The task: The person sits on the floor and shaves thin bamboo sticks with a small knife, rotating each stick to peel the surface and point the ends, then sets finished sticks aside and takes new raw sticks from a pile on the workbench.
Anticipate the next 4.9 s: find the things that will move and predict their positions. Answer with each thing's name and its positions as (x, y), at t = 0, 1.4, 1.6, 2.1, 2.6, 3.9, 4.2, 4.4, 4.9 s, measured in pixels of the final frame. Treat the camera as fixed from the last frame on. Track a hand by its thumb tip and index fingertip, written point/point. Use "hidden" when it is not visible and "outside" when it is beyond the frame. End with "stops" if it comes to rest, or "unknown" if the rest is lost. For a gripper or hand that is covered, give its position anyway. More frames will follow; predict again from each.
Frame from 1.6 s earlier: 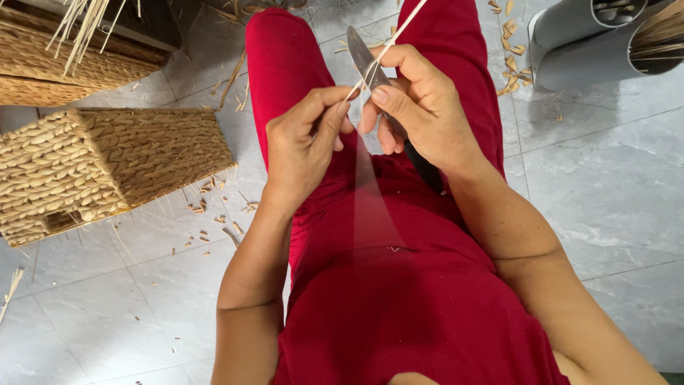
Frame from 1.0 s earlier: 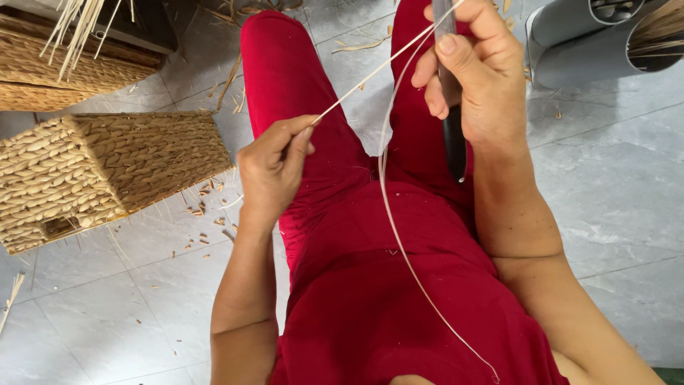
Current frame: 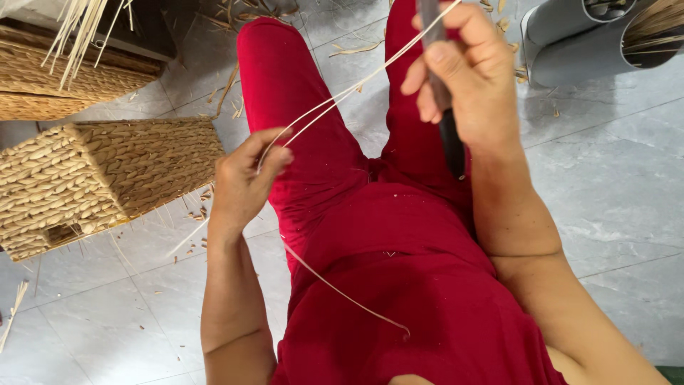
small knife with black handle: (442, 86) (462, 78) (490, 73) (558, 57) (485, 65) (485, 53) outside outside (495, 99)
thin bamboo stick: (321, 114) (349, 91) (351, 90) (351, 86) (285, 51) (296, 43) (126, 100) (108, 109) (240, 35)
left hand: (290, 148)/(290, 130) (324, 112)/(335, 100) (296, 129)/(305, 119) (253, 147)/(260, 137) (276, 95)/(289, 84) (290, 64)/(296, 58) (109, 62)/(114, 58) (90, 83)/(98, 79) (243, 85)/(249, 75)
right hand: (433, 42)/(423, 32) (455, 24)/(444, 10) (494, 6)/(484, 0) outside (465, 37)/(453, 38) (492, 2)/(492, 18) outside outside (485, 98)/(483, 102)

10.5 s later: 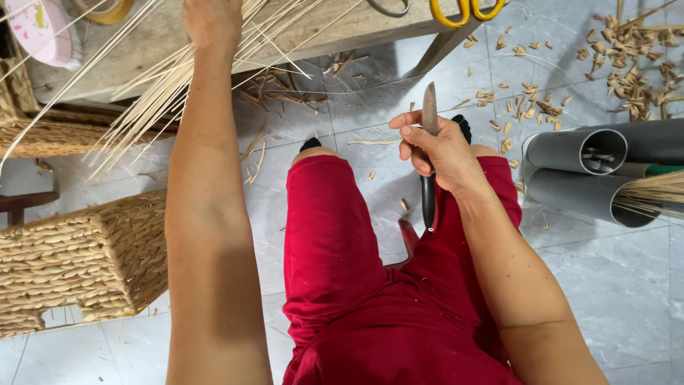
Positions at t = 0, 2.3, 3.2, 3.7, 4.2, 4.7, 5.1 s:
small knife with black handle: (429, 155) (337, 182) (349, 176) (344, 178) (406, 183) (436, 258) (441, 242)
thin bamboo stick: hidden hidden (301, 187) (288, 199) (316, 178) (384, 181) (416, 204)
right hand: (405, 127)/(397, 126) (320, 147)/(309, 155) (333, 169)/(324, 172) (331, 170)/(321, 177) (408, 136)/(373, 137) (427, 232)/(412, 209) (426, 223)/(417, 191)

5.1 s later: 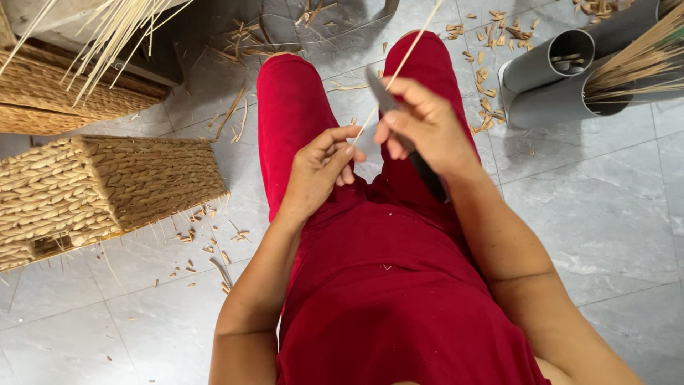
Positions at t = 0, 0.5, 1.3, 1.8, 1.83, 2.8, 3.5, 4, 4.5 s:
small knife with black handle: (406, 134) (400, 128) (398, 141) (372, 163) (376, 159) (445, 119) (432, 117) (386, 146) (378, 151)
thin bamboo stick: (379, 103) (358, 106) (364, 113) (365, 109) (366, 109) (351, 122) (334, 134) (326, 141) (320, 145)
left hand: (349, 149)/(358, 134) (331, 140)/(336, 133) (327, 150)/(324, 145) (330, 145)/(326, 139) (328, 146)/(325, 141) (273, 175)/(269, 163) (299, 164)/(304, 157) (316, 153)/(323, 147) (314, 157)/(319, 148)
right hand: (389, 114)/(377, 86) (386, 110)/(377, 79) (385, 123)/(373, 104) (360, 148)/(346, 123) (364, 144)/(350, 120) (432, 85)/(422, 64) (421, 90)/(411, 70) (373, 127)/(358, 109) (365, 131)/(350, 109)

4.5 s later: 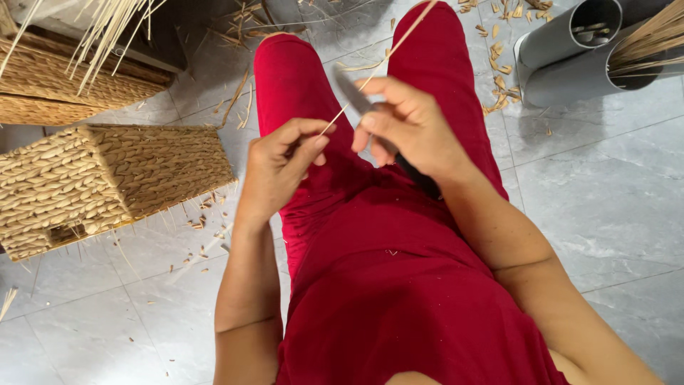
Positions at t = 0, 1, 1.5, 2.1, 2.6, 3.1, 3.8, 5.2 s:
small knife with black handle: (386, 133) (418, 116) (401, 127) (426, 112) (462, 97) (534, 95) (479, 98) (521, 99)
thin bamboo stick: (326, 128) (332, 128) (334, 123) (314, 132) (319, 125) (304, 126) (313, 130) (335, 125)
left hand: (319, 141)/(325, 131) (317, 143)/(325, 137) (332, 129)/(336, 121) (312, 134)/(313, 121) (305, 134)/(306, 127) (286, 138)/(287, 132) (307, 134)/(308, 129) (300, 143)/(306, 144)
right hand: (372, 112)/(356, 89) (402, 91)/(389, 67) (387, 105)/(374, 80) (411, 88)/(402, 61) (452, 63)/(445, 38) (564, 25)/(561, 16) (473, 61)/(469, 34) (536, 47)/(530, 35)

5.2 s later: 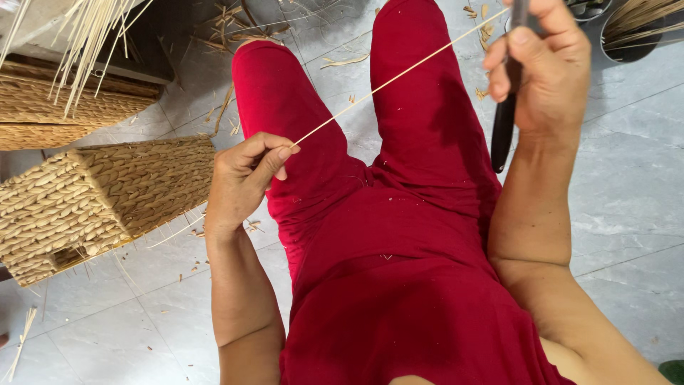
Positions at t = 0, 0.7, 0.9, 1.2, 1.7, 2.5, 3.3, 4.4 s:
small knife with black handle: (510, 83) (413, 105) (411, 108) (404, 114) (423, 110) (421, 97) (408, 107) (398, 112)
thin bamboo stick: (321, 127) (316, 131) (313, 134) (314, 134) (319, 131) (323, 127) (328, 121) (332, 119)
left hand: (288, 148)/(294, 148) (320, 126)/(327, 122) (315, 130)/(321, 129) (319, 129)/(325, 131) (330, 119)/(336, 120) (318, 129)/(323, 130) (326, 121)/(332, 122) (327, 120)/(335, 114)
right hand: (521, 28)/(514, 15) (396, 85)/(382, 56) (400, 91)/(388, 61) (391, 96)/(377, 77) (416, 90)/(408, 46) (411, 76)/(399, 55) (390, 90)/(380, 64) (377, 96)/(363, 68)

